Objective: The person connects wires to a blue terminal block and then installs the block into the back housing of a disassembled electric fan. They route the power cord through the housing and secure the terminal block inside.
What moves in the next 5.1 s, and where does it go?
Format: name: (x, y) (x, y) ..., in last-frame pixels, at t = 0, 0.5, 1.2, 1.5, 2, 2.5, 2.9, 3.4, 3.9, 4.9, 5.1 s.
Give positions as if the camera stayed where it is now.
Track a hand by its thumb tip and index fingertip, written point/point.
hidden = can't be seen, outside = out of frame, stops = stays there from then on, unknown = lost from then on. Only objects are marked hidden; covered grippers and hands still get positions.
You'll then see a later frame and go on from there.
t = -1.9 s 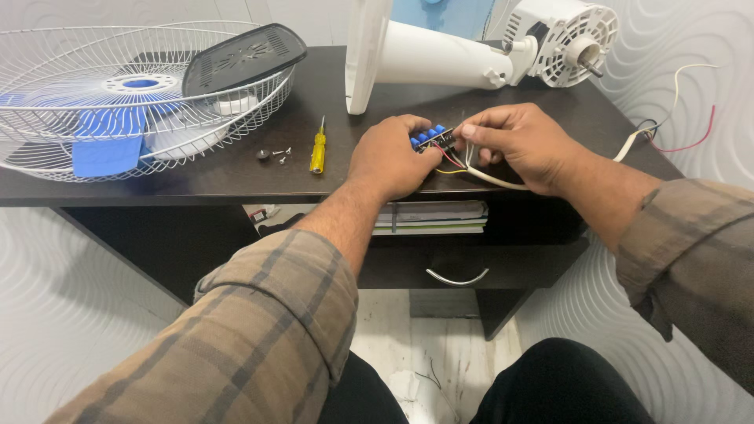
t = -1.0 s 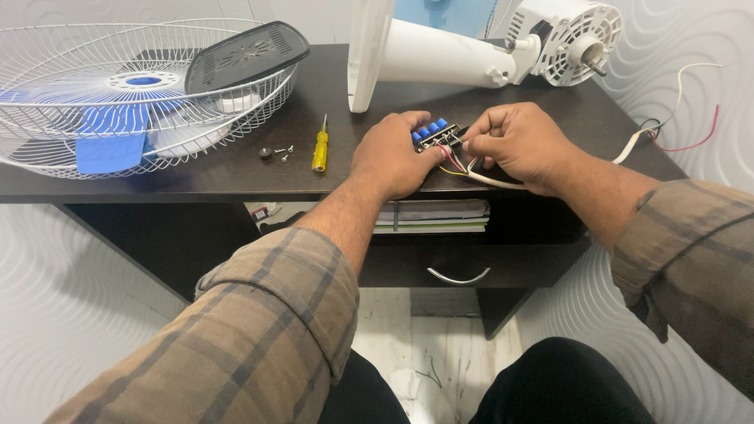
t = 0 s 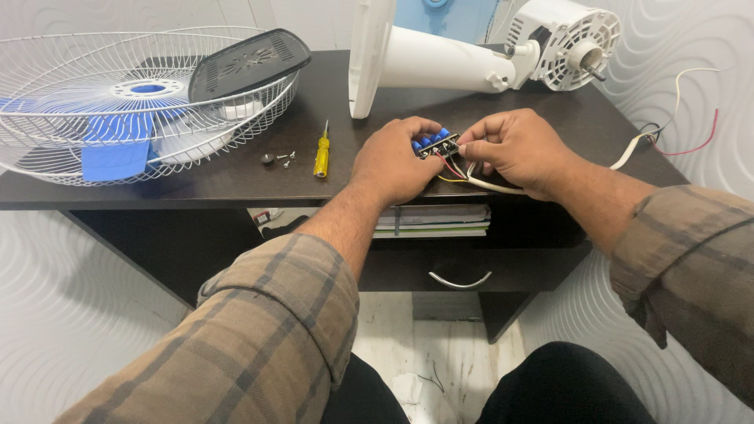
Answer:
left hand: (442, 162)/(437, 133) (447, 145)/(444, 139) (439, 132)/(439, 145) (449, 150)/(441, 136) (443, 144)/(436, 146) (431, 116)/(417, 144) (447, 144)/(437, 141) (440, 121)/(427, 148) (439, 159)/(429, 133) (441, 137)/(432, 141) (439, 136)/(427, 146)

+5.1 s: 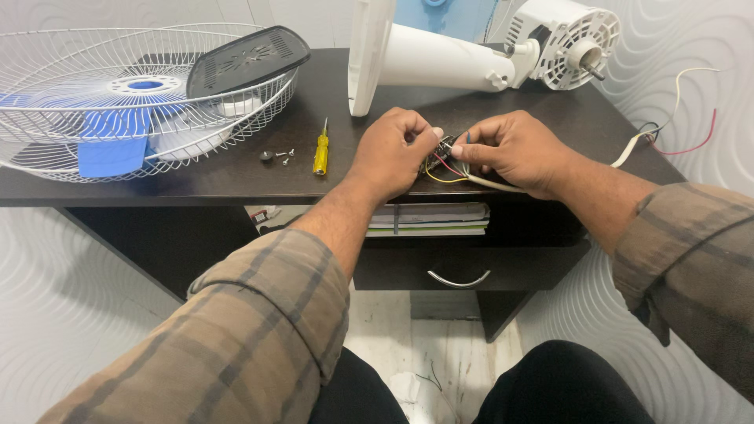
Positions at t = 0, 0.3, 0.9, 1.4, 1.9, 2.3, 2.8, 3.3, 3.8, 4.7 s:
left hand: (438, 134)/(427, 144) (436, 128)/(430, 142) (443, 134)/(440, 134) (437, 129)/(433, 138) (442, 120)/(425, 146) (450, 135)/(422, 119) (439, 154)/(424, 126) (442, 152)/(427, 132) stops
right hand: (456, 153)/(456, 159) (455, 154)/(453, 157) (457, 151)/(457, 156) (456, 152)/(454, 157) (453, 158)/(448, 159) (462, 145)/(463, 151) (470, 144)/(461, 135) stops

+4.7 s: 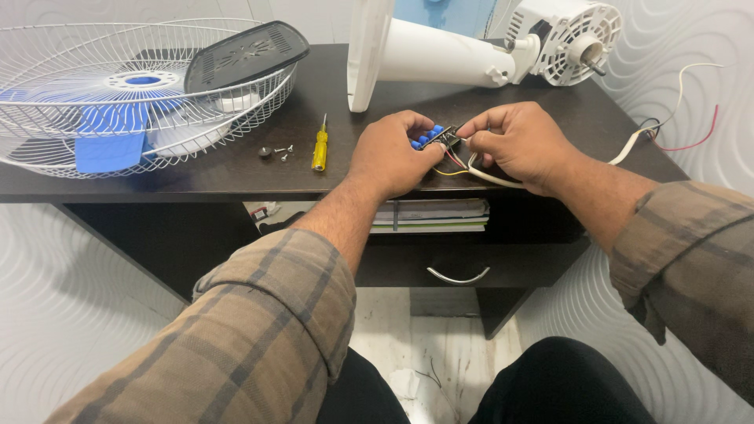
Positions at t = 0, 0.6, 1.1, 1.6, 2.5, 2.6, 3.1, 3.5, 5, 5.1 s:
left hand: (440, 150)/(429, 132) (440, 151)/(429, 133) (440, 150)/(430, 133) (441, 150)/(431, 133) (441, 151)/(430, 134) (441, 151)/(429, 134) (442, 150)/(430, 135) (444, 151)/(431, 135) (425, 107)/(423, 129) (426, 103)/(419, 119)
right hand: (473, 143)/(462, 139) (472, 143)/(462, 138) (471, 143)/(461, 138) (469, 144)/(459, 140) (469, 145)/(461, 142) (470, 144)/(462, 139) (467, 143)/(459, 137) (462, 140)/(460, 139) (456, 143)/(452, 144) (456, 142)/(452, 143)

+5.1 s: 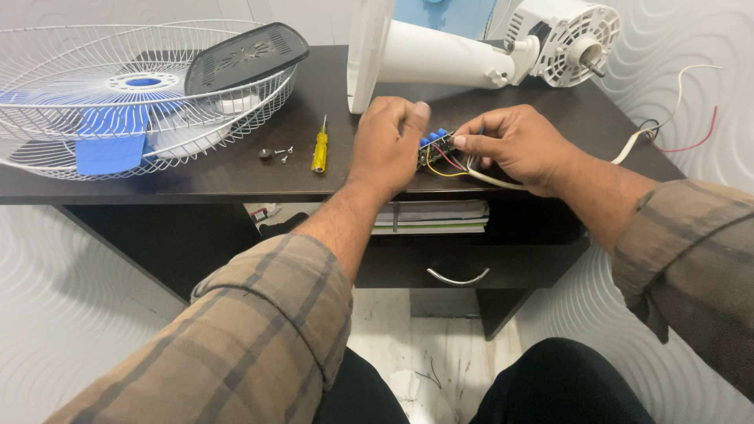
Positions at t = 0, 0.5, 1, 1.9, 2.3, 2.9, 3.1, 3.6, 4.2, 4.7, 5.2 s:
black terminal block with blue buttons: (436, 145) (433, 144) (439, 144) (433, 143) (435, 144) (451, 142) (452, 141) (449, 140) (438, 137) (442, 135) (443, 132)
white cable with colored wires: (497, 183) (499, 183) (499, 183) (500, 184) (501, 184) (499, 184) (499, 183) (499, 183) (499, 180) (509, 172) (513, 169)
left hand: (427, 104)/(420, 121) (444, 137)/(439, 139) (431, 120)/(432, 133) (444, 146)/(444, 135) (444, 139)/(443, 138) (447, 139)/(445, 137) (444, 139)/(445, 137) (440, 138)/(439, 145) (440, 152)/(425, 118) (451, 142)/(429, 131) (452, 138)/(431, 136)
right hand: (457, 144)/(453, 145) (455, 143)/(450, 146) (458, 143)/(454, 147) (459, 140)/(454, 147) (461, 141)/(456, 147) (459, 147)/(453, 152) (459, 147)/(453, 151) (460, 147)/(452, 149) (465, 138)/(462, 137) (475, 129)/(474, 136) (473, 124)/(479, 131)

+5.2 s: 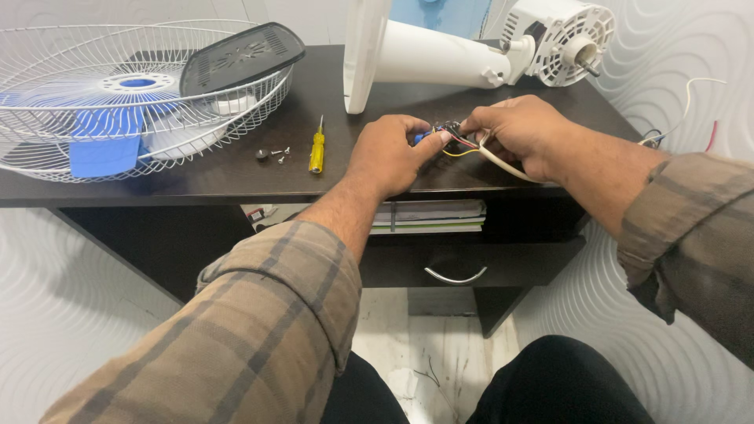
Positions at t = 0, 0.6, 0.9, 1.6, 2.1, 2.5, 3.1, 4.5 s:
black terminal block with blue buttons: (438, 132) (437, 134) (437, 135) (437, 134) (437, 133) (419, 125) (446, 118) (446, 118)
white cable with colored wires: (508, 168) (508, 170) (508, 170) (509, 170) (509, 173) (491, 174) stops
left hand: (448, 138)/(427, 136) (449, 140)/(428, 133) (451, 141)/(428, 133) (452, 143)/(429, 134) (451, 145)/(429, 132) (426, 141)/(408, 119) (472, 138)/(464, 119) (467, 145)/(460, 150)

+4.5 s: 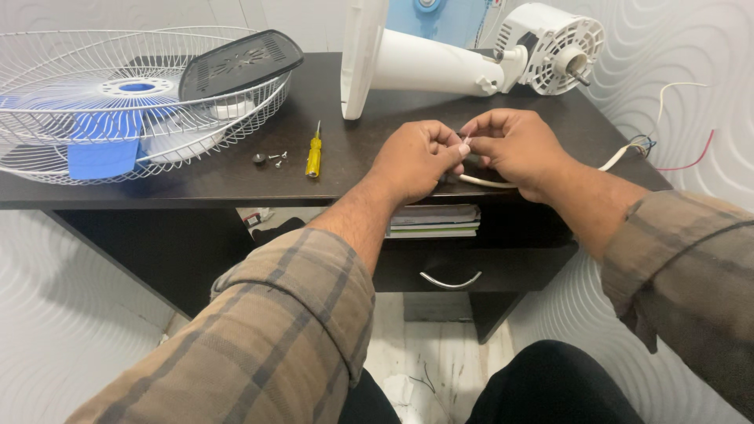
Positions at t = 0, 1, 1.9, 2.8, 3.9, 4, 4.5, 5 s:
left hand: (465, 150)/(458, 155) (464, 148)/(460, 156) (465, 150)/(460, 157) (461, 148)/(458, 157) (462, 148)/(458, 157) (462, 148)/(459, 156) (459, 147)/(456, 155) (449, 147)/(445, 138)
right hand: (467, 144)/(464, 137) (469, 124)/(476, 157) (470, 122)/(479, 156) (467, 135)/(466, 148) (469, 133)/(470, 147) (471, 128)/(468, 146) (493, 93)/(486, 151) (469, 130)/(464, 139)

